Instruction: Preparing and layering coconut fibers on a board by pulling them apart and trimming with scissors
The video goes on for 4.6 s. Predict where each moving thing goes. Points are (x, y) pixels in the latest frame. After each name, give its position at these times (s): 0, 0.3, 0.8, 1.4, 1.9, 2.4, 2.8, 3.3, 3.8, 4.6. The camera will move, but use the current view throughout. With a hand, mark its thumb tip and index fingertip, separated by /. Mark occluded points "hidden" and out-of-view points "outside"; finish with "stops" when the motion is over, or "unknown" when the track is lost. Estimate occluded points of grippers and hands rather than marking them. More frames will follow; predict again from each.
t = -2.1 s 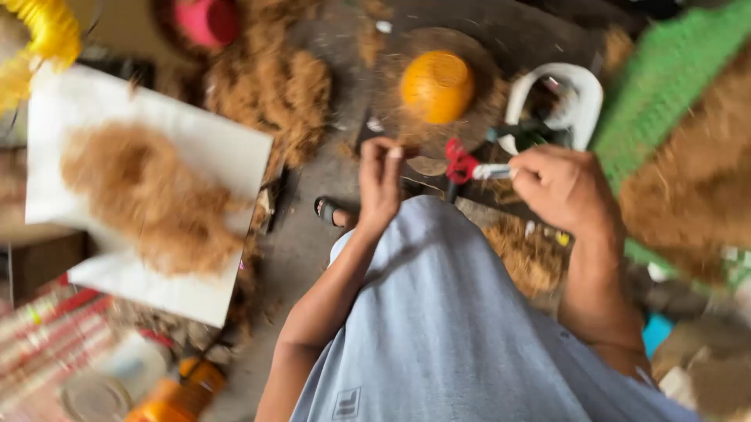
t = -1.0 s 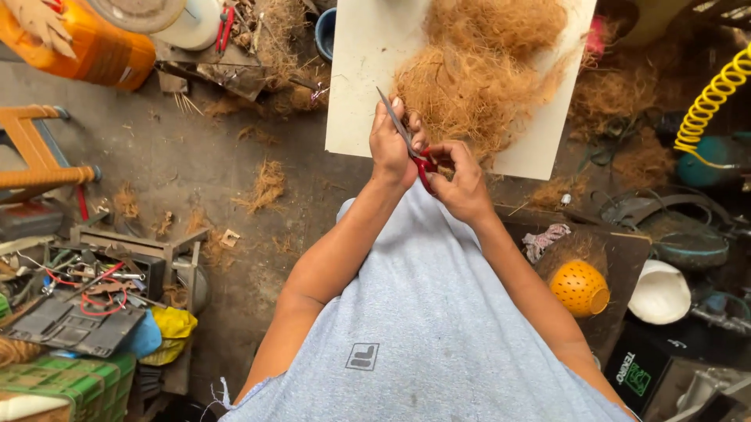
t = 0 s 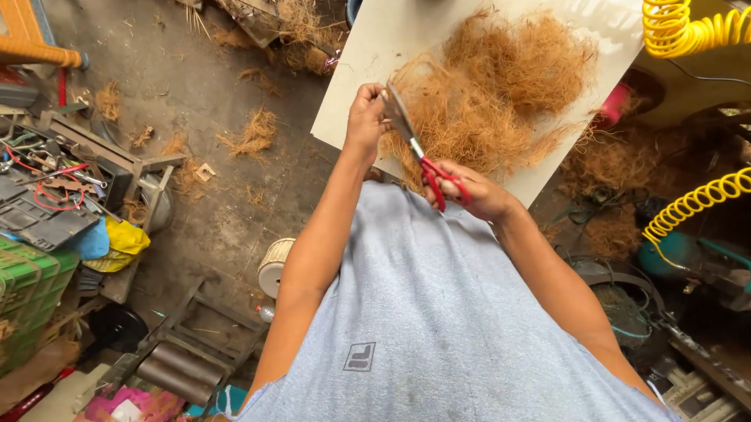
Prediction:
red-handled scissors: (419, 154) (441, 142) (435, 124) (422, 152) (426, 153) (416, 152) (417, 149) (425, 149) (449, 156) (454, 318)
bunch of brown coconut fibers: (487, 96) (487, 99) (486, 101) (486, 104) (488, 107) (490, 106) (489, 106) (486, 107) (483, 114) (483, 114)
left hand: (388, 92)/(384, 94) (381, 109)/(381, 108) (378, 120)/(379, 120) (376, 118)/(379, 117) (389, 117)/(391, 118) (397, 108)/(399, 107) (406, 122)/(406, 123) (404, 128)/(406, 128) (370, 97)/(369, 85) (442, 247)/(446, 243)
right hand: (442, 184)/(427, 179) (447, 158)/(438, 167) (440, 131)/(427, 146) (426, 171)/(420, 178) (424, 177)/(426, 183) (418, 180)/(419, 184) (417, 175)/(416, 180) (418, 176)/(425, 177) (452, 189)/(445, 186) (438, 315)/(434, 313)

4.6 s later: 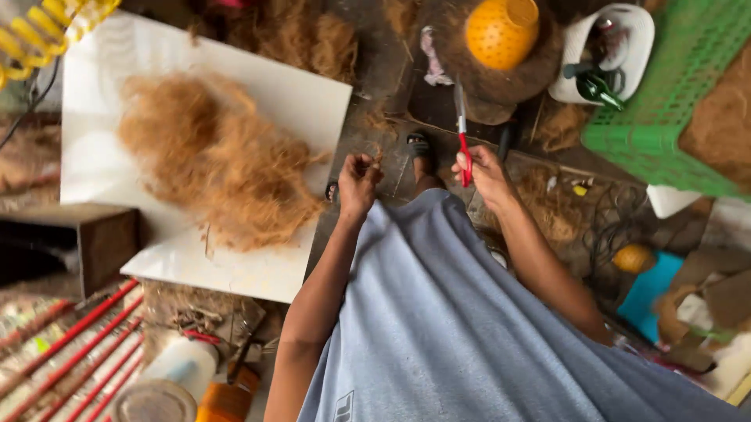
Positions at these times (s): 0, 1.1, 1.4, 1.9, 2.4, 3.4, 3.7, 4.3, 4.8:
red-handled scissors: (462, 131) (577, 22) (416, 33) (357, 132) (588, 73) hidden hidden hidden hidden
bunch of brown coconut fibers: (221, 158) (221, 158) (221, 158) (221, 158) (221, 158) (222, 177) (231, 165) (197, 190) (208, 164)
left hand: (375, 165)/(370, 161) (398, 175)/(377, 167) (355, 176)/(331, 175) (356, 122)/(358, 125) (459, 125)/(445, 117) (242, 212)/(225, 239) (261, 205)/(259, 209) (247, 252)/(265, 261) (258, 240)/(262, 242)
right hand: (458, 155)/(461, 154) (574, 44)/(581, 35) (446, 62)/(430, 31) (387, 157)/(369, 127) (575, 91)/(584, 84) (281, 169)/(266, 127) (259, 162)/(249, 155) (228, 202)/(208, 199) (221, 167)/(224, 170)

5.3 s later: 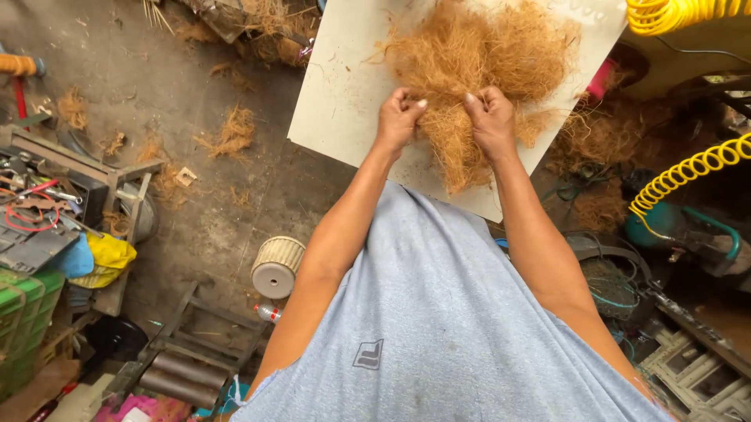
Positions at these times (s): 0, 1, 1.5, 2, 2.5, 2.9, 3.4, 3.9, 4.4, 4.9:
bunch of brown coconut fibers: (472, 82) (469, 81) (473, 79) (458, 98) (466, 90) (458, 90) (454, 93) (471, 80) (465, 89) (456, 87)
left hand: (426, 101)/(419, 89) (377, 97)/(373, 97) (452, 48)/(407, 48) (361, 68)/(357, 64) (484, 69)/(448, 21) (406, 60)/(410, 53) (440, 89)/(419, 68) (480, 78)/(478, 77) (454, 77)/(452, 86) (487, 86)/(482, 65)
right hand: (470, 94)/(472, 99) (536, 82)/(530, 93) (461, 74)/(507, 55) (534, 97)/(542, 113) (485, 86)/(490, 69) (555, 67)/(567, 57) (472, 93)/(475, 47) (522, 52)/(544, 63) (554, 48)/(550, 60) (527, 39)/(538, 39)

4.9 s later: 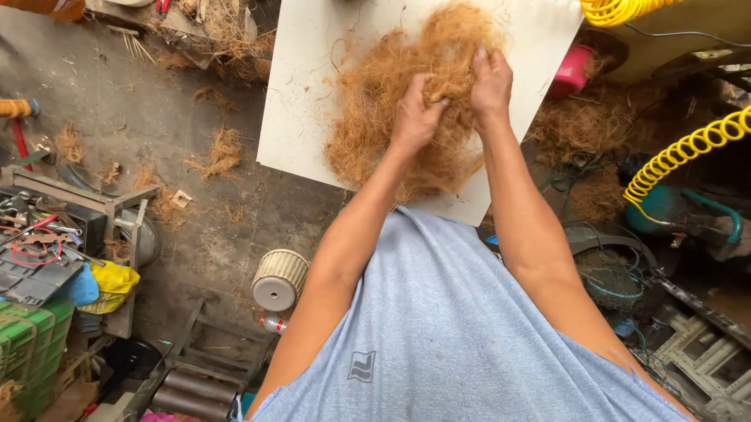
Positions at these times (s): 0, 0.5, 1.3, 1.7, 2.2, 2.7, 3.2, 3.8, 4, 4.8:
bunch of brown coconut fibers: (413, 103) (420, 104) (411, 107) (412, 107) (407, 110) (422, 108) (435, 114) (429, 121) (422, 120) (429, 116)
left hand: (444, 100)/(437, 78) (426, 102)/(395, 63) (446, 96)/(430, 99) (443, 97)/(419, 104) (446, 108)/(422, 79) (362, 87)/(332, 75) (388, 113)/(378, 107) (407, 130)/(377, 95) (381, 127)/(344, 99) (350, 127)/(337, 105)
right hand: (479, 49)/(494, 46) (506, 34)/(510, 28) (474, 63)/(481, 74) (469, 68)/(484, 93) (452, 85)/(454, 91) (526, 68)/(536, 75) (465, 101)/(468, 100) (449, 110)/(450, 102) (481, 87)/(493, 95) (486, 75)/(493, 60)

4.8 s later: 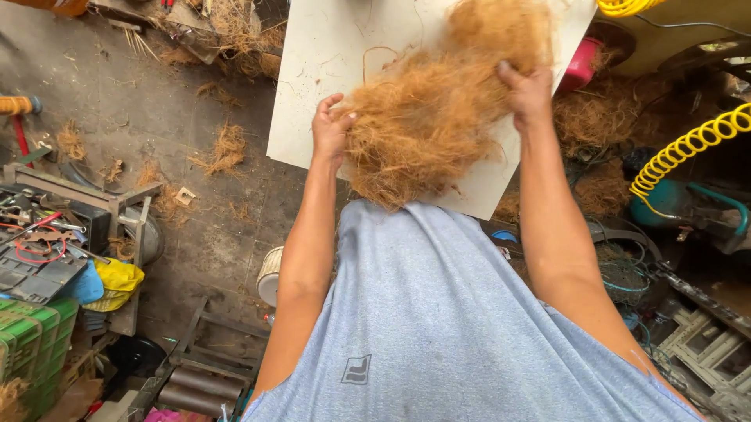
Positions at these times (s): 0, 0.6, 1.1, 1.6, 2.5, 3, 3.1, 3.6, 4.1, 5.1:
bunch of brown coconut fibers: (437, 108) (424, 91) (419, 93) (417, 94) (413, 97) (408, 95) (402, 93) (411, 99) (400, 102) (383, 103)
left hand: (356, 119)/(343, 97) (474, 100)/(453, 51) (388, 81)/(383, 73) (500, 105)/(509, 59) (366, 133)/(312, 130) (328, 113)/(314, 103) (368, 112)/(328, 101) (351, 119)/(330, 104) (295, 103)/(268, 84) (356, 125)/(334, 88)
right hand: (495, 66)/(501, 50) (478, 78)/(507, 35) (559, 61)/(524, 62) (506, 93)/(505, 85) (453, 135)/(487, 114) (448, 133)/(460, 122) (429, 122)/(440, 114) (431, 129)/(449, 118) (422, 146)/(429, 143) (437, 167)/(444, 163)

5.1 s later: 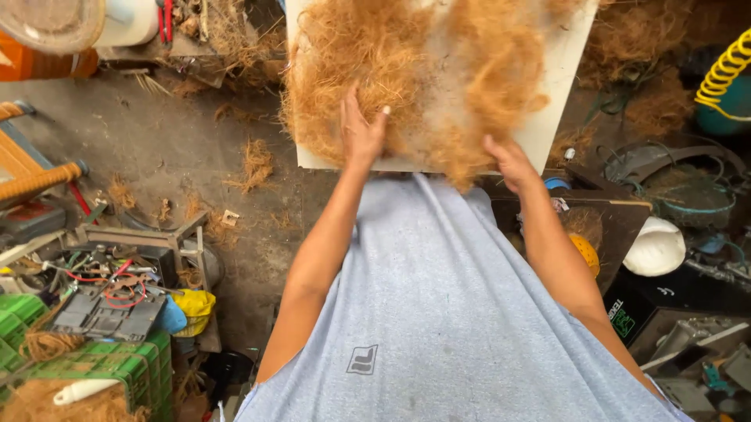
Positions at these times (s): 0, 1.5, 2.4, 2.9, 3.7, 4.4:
left hand: (389, 112)/(358, 80) (468, 152)/(471, 144) (472, 57)/(459, 36) (475, 75)/(480, 66) (391, 104)/(375, 92) (418, 116)/(425, 111)
right hand: (481, 132)/(486, 125) (494, 134)/(499, 128) (479, 51)/(482, 52) (488, 46)/(503, 55) (616, 63)/(627, 45) (559, 108)/(569, 102)

